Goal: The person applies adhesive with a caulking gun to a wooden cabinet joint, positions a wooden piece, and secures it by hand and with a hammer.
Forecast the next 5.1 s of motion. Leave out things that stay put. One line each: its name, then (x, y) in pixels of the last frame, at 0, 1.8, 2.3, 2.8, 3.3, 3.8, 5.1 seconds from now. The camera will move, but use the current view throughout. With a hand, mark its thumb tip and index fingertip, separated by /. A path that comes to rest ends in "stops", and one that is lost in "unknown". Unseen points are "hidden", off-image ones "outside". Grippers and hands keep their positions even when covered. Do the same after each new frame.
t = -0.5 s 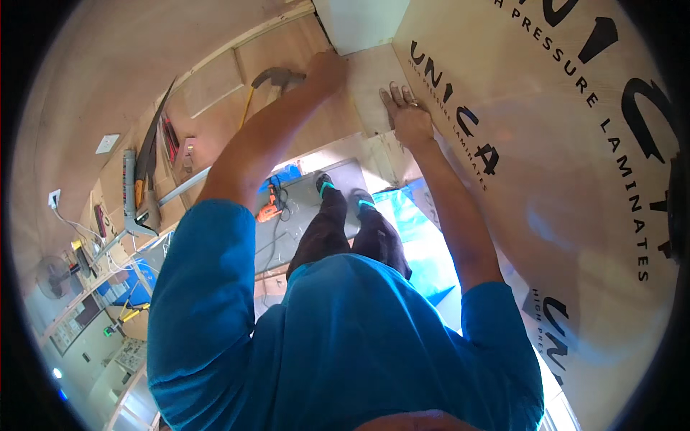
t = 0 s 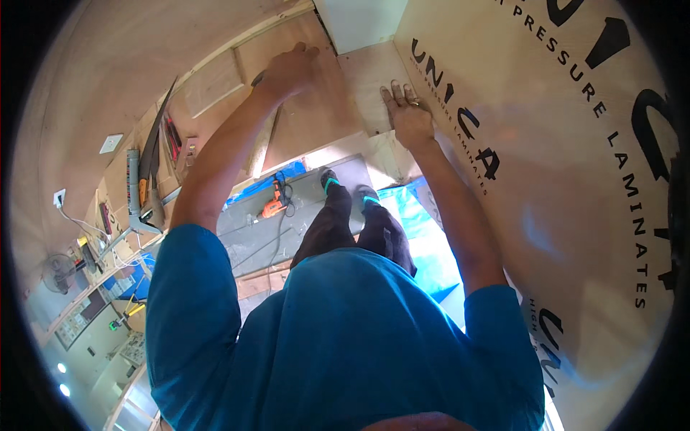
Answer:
small metal nail: hidden (310, 118) (357, 198) hidden hidden hidden hidden
left hand: (308, 66)/(312, 55) (274, 97)/(299, 90) (355, 188)/(363, 190) (373, 196)/(408, 194) (359, 213)/(357, 200) (311, 234)/(309, 229) (324, 154)/(321, 137)
right hand: (398, 111)/(385, 89) (407, 118)/(387, 89) (390, 137)/(390, 123) (377, 192)/(368, 172) (372, 121)/(374, 94) (372, 97)/(356, 86) (421, 128)/(408, 130)

